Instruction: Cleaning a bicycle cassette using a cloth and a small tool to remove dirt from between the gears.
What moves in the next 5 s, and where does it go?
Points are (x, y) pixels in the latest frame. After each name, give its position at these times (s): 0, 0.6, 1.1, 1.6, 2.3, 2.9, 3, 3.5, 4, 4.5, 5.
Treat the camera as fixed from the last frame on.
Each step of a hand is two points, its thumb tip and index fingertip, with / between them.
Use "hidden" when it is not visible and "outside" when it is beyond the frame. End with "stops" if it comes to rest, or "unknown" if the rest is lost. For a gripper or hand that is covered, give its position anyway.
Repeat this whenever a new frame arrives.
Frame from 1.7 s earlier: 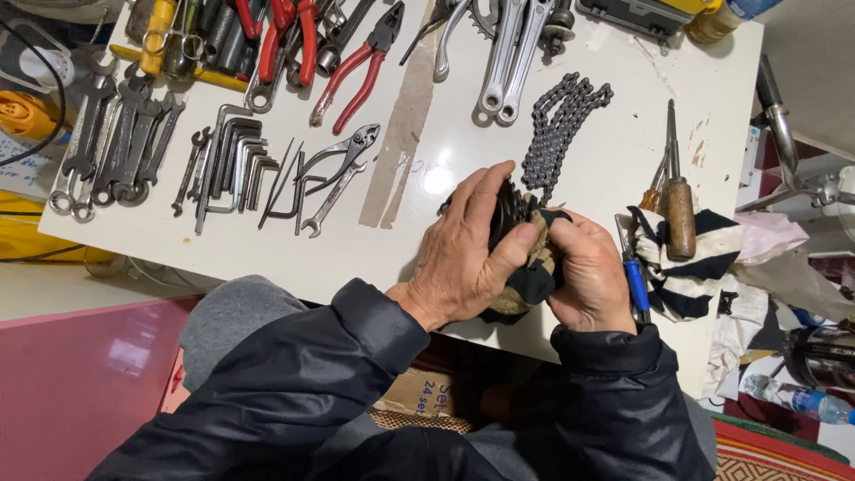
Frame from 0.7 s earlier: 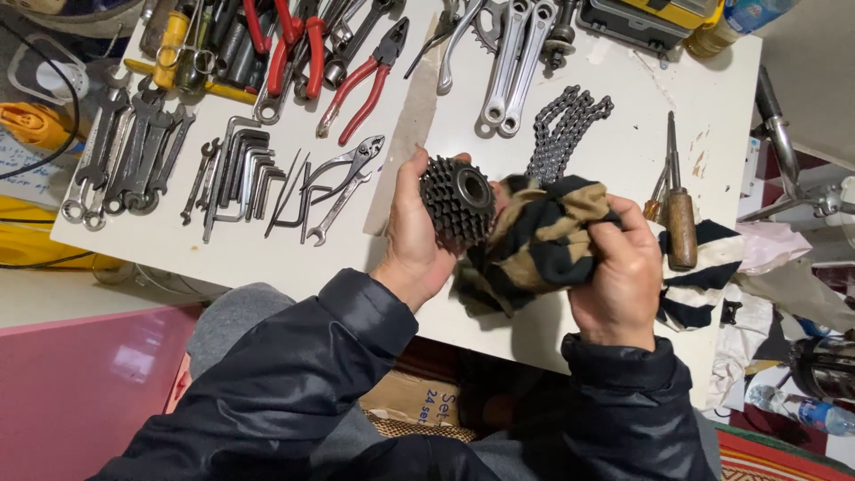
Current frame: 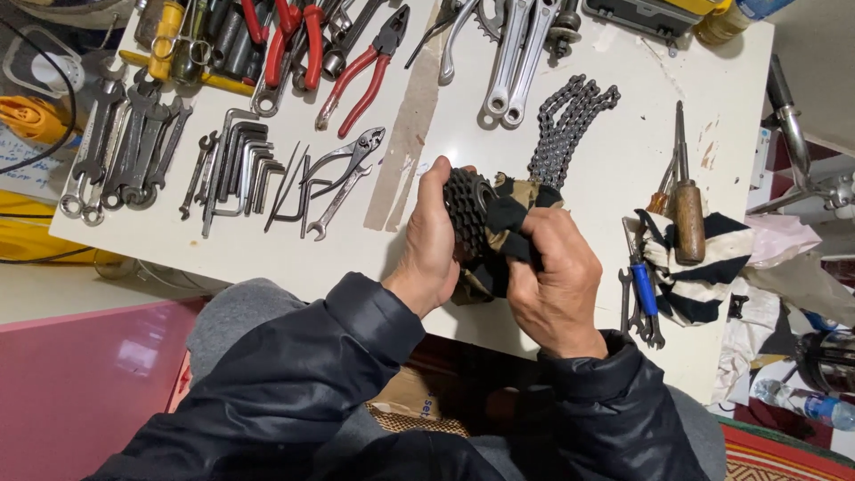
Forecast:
metal bicycle cassette: (469, 212) (472, 202) (474, 206) (474, 207) (468, 201) (465, 196) (465, 196) (461, 191) (468, 196) stops
black and tan striped cloth: (508, 237) (534, 244) (515, 249) (516, 241) (524, 252) (508, 244) (507, 244) (526, 237) (523, 246) (519, 247) (513, 248)
small blue-handled screwdriver: (641, 279) (641, 279) (641, 279) (641, 279) (641, 279) (641, 279) (641, 279) (641, 279) (628, 273) (613, 267) (596, 260)
left hand: (446, 166)/(474, 163) (435, 151)/(492, 156) (441, 158)/(501, 159) (444, 163)/(492, 161) (434, 156)/(484, 162) (425, 164)/(463, 179) (431, 164)/(467, 177) (494, 201)/(482, 186) (496, 225)/(488, 199) (493, 183)/(478, 172) (482, 163)/(470, 162)
right hand: (512, 234)/(504, 229) (561, 225)/(575, 190) (523, 232)/(517, 217) (510, 243)/(505, 237) (552, 230)/(551, 215) (517, 232)/(519, 208) (511, 231)/(513, 211) (513, 243)/(512, 217) (609, 244)/(620, 225) (639, 277)/(646, 260) (596, 277)/(588, 240)

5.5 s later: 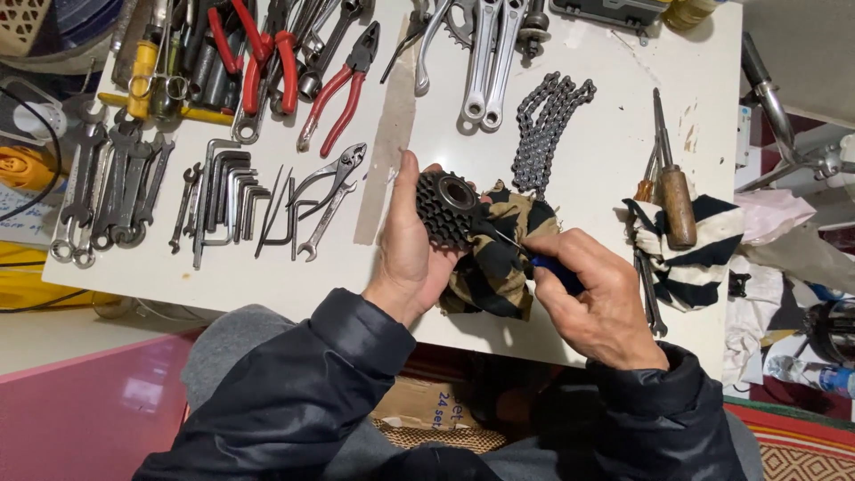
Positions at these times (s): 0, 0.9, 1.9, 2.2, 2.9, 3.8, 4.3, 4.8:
small blue-handled screwdriver: (542, 262) (534, 271) (544, 265) (533, 270) (507, 273) (483, 266) (490, 268) (484, 264)
left hand: (406, 155)/(446, 167) (412, 173)/(458, 182) (471, 213)/(464, 193) (486, 231)/(480, 200) (435, 177)/(473, 176) (438, 190)/(411, 171) (419, 177)/(428, 164) (405, 176)/(431, 156)
right hand: (537, 264)/(520, 242) (539, 274)/(518, 253) (545, 269)/(533, 247) (532, 273)/(517, 249) (504, 270)/(497, 251) (487, 267)/(482, 249) (498, 282)/(496, 265) (488, 274)/(487, 258)

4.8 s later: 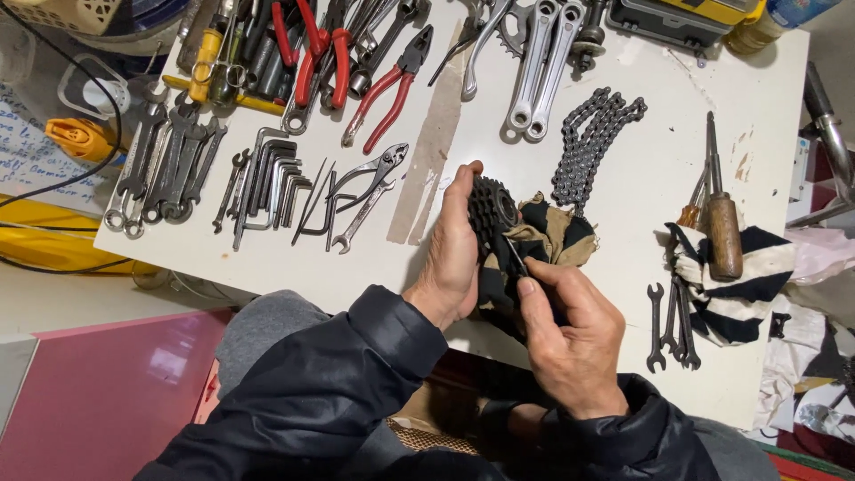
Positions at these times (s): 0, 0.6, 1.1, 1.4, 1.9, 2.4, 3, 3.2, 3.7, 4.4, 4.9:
metal bicycle cassette: (490, 212) (484, 199) (473, 197) (475, 206) (466, 195) (488, 210) (489, 214) (488, 216) (482, 208) (486, 202) (486, 196)
black and tan striped cloth: (534, 254) (531, 255) (518, 260) (523, 262) stops
small blue-handled screwdriver: (526, 274) (511, 263) (540, 265) (537, 266) (565, 269) (553, 272) (540, 275) (538, 275) (572, 260) (558, 264) (579, 272)
left hand: (453, 178)/(477, 161) (460, 176)/(470, 147) (428, 168)/(456, 149) (495, 182)/(498, 190) (503, 228)/(489, 233) (489, 167)/(492, 163) (472, 176)/(524, 184) (465, 188)/(477, 179) (457, 170)/(482, 172) (483, 177)/(506, 173) (499, 179)/(502, 171)
right hand: (527, 285)/(526, 268) (513, 275)/(509, 259) (548, 274)/(540, 260) (534, 274)/(529, 257) (563, 281)/(563, 264) (554, 282)/(550, 265) (540, 282)/(540, 271) (541, 280)/(539, 269) (575, 273)/(574, 258) (553, 268)/(554, 253) (563, 267)/(565, 247)

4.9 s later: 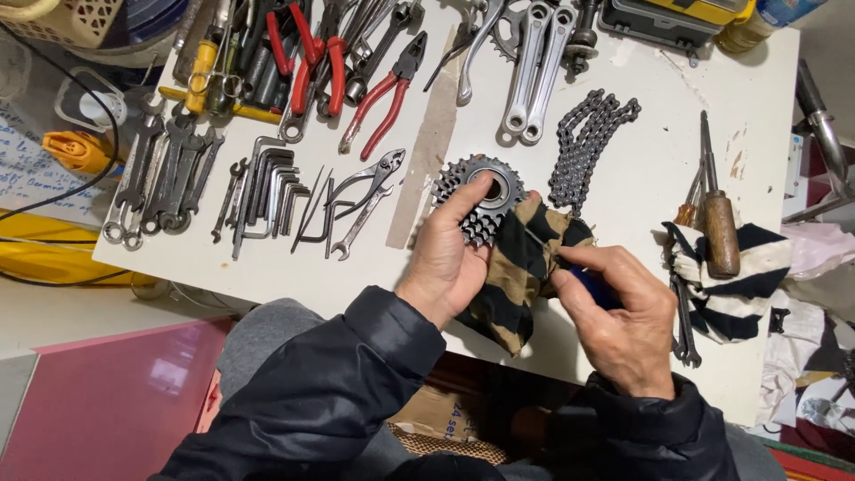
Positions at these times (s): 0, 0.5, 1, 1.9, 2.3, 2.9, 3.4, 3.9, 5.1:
metal bicycle cassette: (480, 198) (487, 190) (489, 186) (491, 188) (494, 188) (486, 186) (485, 189) (494, 190) (483, 192)
small blue-handled screwdriver: (573, 271) (570, 274) (583, 267) (557, 277) (548, 279) (534, 279) (559, 274) (564, 272) (543, 281)
left hand: (491, 180)/(495, 172) (507, 194)/(519, 191) (525, 237)/(517, 239) (483, 173)/(540, 194) (476, 169)/(532, 186) (473, 169)/(522, 180) (467, 169)/(511, 165) (486, 177)/(510, 167) (467, 178)/(477, 166)
right hand: (558, 266)/(559, 246) (563, 278)/(562, 260) (578, 269)/(579, 251) (543, 278)/(549, 264) (536, 277)/(539, 267) (522, 284)/(526, 268) (548, 274)/(552, 259) (551, 269)/(556, 252) (528, 281)/(533, 272)

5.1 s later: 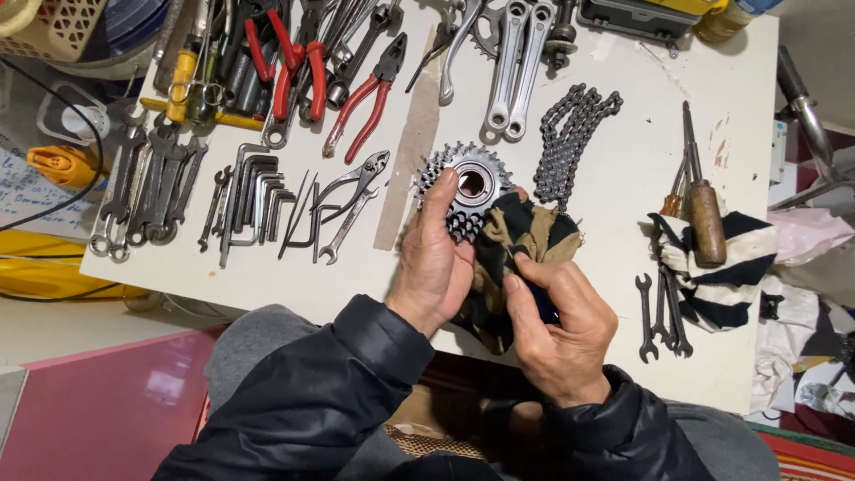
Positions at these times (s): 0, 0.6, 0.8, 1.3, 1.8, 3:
small blue-handled screwdriver: (528, 277) (548, 269) (537, 276) (558, 276) (556, 272) (552, 271)
left hand: (448, 177)/(461, 164) (460, 175)/(485, 168) (455, 175)/(473, 165) (454, 166)/(497, 175) (475, 185)/(464, 185) (484, 191)/(463, 184)
right hand: (513, 277)/(518, 269) (537, 267)/(541, 254) (522, 275)/(524, 267) (545, 275)/(547, 262) (547, 273)/(549, 260) (543, 268)/(543, 262)

